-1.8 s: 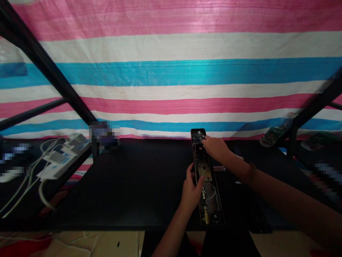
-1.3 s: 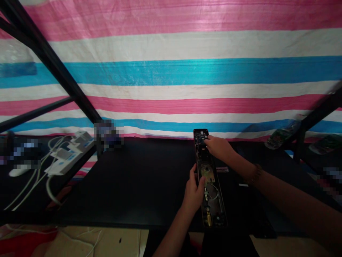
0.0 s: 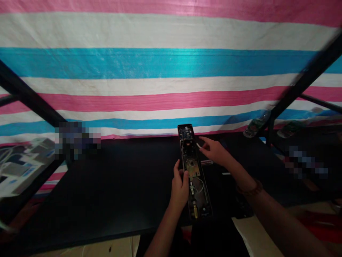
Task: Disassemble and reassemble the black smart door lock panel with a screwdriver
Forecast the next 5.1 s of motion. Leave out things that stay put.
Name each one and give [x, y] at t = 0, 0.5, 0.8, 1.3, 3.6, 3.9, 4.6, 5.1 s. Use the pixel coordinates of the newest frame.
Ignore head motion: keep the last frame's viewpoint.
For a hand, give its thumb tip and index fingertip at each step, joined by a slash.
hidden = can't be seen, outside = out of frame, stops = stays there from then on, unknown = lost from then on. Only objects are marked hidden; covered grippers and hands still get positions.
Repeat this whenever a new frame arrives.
black lock cover plate: [230, 179] [230, 179] [230, 175] [231, 173] [204, 172] [200, 168] [194, 166] [194, 165]
white lock cable: [199, 146] [205, 172] [199, 173] [181, 163] [197, 167] [207, 172] [200, 175] [200, 175]
left hand: [186, 170]/[179, 161] [214, 182]/[208, 171] [193, 184]/[196, 178] [170, 181]/[176, 177] [189, 193]/[195, 186] [214, 231]/[215, 208] [190, 173]/[182, 161] [190, 170]/[180, 159]
right hand: [201, 148]/[197, 138] [218, 167]/[211, 164] [240, 197]/[237, 189] [244, 197]/[242, 201] [214, 208]/[217, 192] [206, 196]/[211, 182] [197, 199]/[205, 178] [200, 202]/[204, 174]

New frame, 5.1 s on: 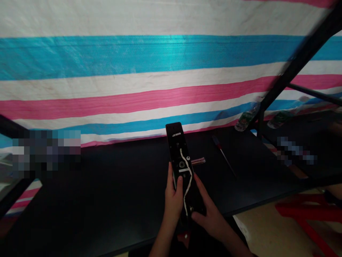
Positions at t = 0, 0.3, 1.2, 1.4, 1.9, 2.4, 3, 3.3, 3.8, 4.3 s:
purple and red handled screwdriver: [221, 150] [221, 150] [221, 150] [221, 150] [221, 150] [220, 150] [232, 154] [232, 173] [232, 187] [237, 188]
left hand: [179, 174]/[170, 163] [182, 179]/[171, 166] [182, 180]/[171, 167] [182, 180]/[171, 167] [181, 181]/[171, 168] [162, 182]/[164, 174] [147, 171]/[149, 171] [146, 172]/[147, 171] [180, 195]/[179, 194] [178, 194]/[175, 191]
right hand: [191, 209]/[195, 177] [191, 181]/[189, 173] [190, 181]/[187, 173] [192, 157]/[192, 153] [179, 140]/[178, 140] [217, 153]/[222, 152] [231, 159]/[231, 160] [229, 177]/[226, 175] [217, 187]/[211, 186] [218, 187]/[212, 186]

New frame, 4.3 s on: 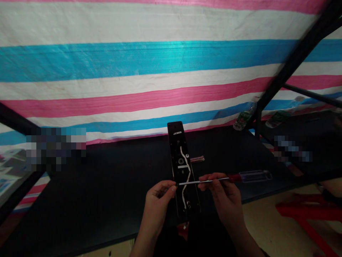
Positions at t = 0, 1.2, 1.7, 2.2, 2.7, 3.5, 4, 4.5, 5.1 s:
purple and red handled screwdriver: [230, 178] [234, 174] [234, 171] [234, 170] [235, 172] [234, 172] [236, 170] stops
left hand: [176, 186]/[175, 185] [167, 242]/[170, 238] [187, 238]/[187, 229] outside outside outside [147, 174]/[147, 170] [151, 165]/[152, 162] [172, 176]/[171, 174]
right hand: [213, 179]/[208, 179] [228, 171]/[225, 171] [226, 166]/[224, 167] [226, 165]/[224, 167] [228, 165]/[226, 167] [227, 165]/[226, 167] [227, 165]/[225, 167] [227, 166]/[225, 167] [225, 171]/[221, 170]

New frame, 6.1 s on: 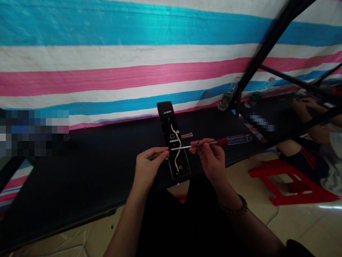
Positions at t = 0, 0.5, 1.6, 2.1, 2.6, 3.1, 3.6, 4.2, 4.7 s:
purple and red handled screwdriver: [216, 143] [216, 138] [214, 136] [211, 132] [211, 136] [210, 140] [204, 137] [190, 82] [179, 84]
tiny black screw: [169, 149] [168, 149] [171, 149] [170, 146] [169, 149] [168, 151] [169, 147] [168, 99] [169, 101]
left hand: [169, 152]/[168, 149] [168, 152]/[166, 149] [171, 152]/[170, 148] [171, 149]/[169, 145] [168, 151]/[168, 149] [167, 154]/[166, 152] [171, 150]/[168, 143] [170, 149]/[163, 142] [170, 149]/[163, 142]
right hand: [204, 143]/[201, 143] [203, 141]/[200, 142] [203, 139]/[200, 140] [201, 135]/[198, 137] [201, 137]/[198, 140] [199, 140]/[197, 143] [198, 135]/[196, 139] [178, 85]/[178, 90] [170, 88]/[172, 93]

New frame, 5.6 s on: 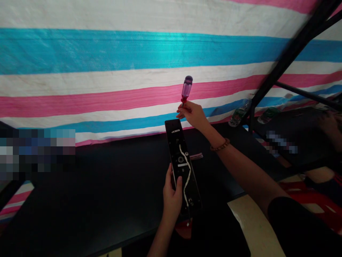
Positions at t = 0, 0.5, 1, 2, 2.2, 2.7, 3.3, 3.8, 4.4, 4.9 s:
purple and red handled screwdriver: [184, 100] [183, 98] [185, 97] [193, 100] [211, 102] [213, 150] [206, 149] stops
left hand: [179, 175]/[171, 164] [179, 175]/[171, 164] [177, 175]/[172, 166] [176, 175]/[172, 166] [177, 175]/[172, 166] [179, 177]/[172, 167] [177, 177]/[172, 168] [177, 177]/[172, 167] [36, 148]/[11, 142] [44, 160]/[33, 156]
right hand: [177, 108]/[179, 109] [177, 106]/[178, 109] [177, 105]/[180, 106] [181, 104]/[185, 110] [199, 101]/[197, 111] [208, 147]/[210, 152] [206, 151]/[208, 150] stops

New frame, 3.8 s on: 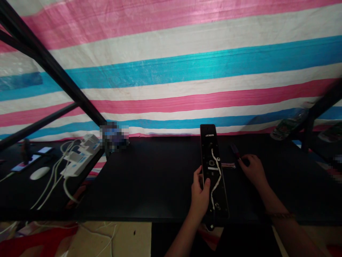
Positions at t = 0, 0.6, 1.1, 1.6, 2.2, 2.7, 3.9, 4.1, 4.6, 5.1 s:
purple and red handled screwdriver: [239, 158] [239, 158] [239, 158] [239, 158] [239, 158] [238, 156] [231, 109] [234, 110] [231, 110] [224, 107]
smartphone: [114, 136] [115, 134] [115, 135] [113, 136] [113, 134] [117, 129] [120, 119] stops
left hand: [207, 177]/[202, 167] [116, 132]/[106, 126] [116, 141]/[112, 138] [116, 142]/[101, 139] [117, 143]/[107, 140] [121, 140]/[121, 140] [208, 167]/[200, 161] stops
right hand: [240, 160]/[241, 160] [240, 160]/[241, 160] [240, 160]/[241, 161] [240, 160]/[242, 161] [239, 161]/[242, 162] [237, 159]/[240, 163] [225, 111]/[223, 114] [227, 111]/[225, 115] [226, 111]/[223, 114] [220, 110]/[219, 112]

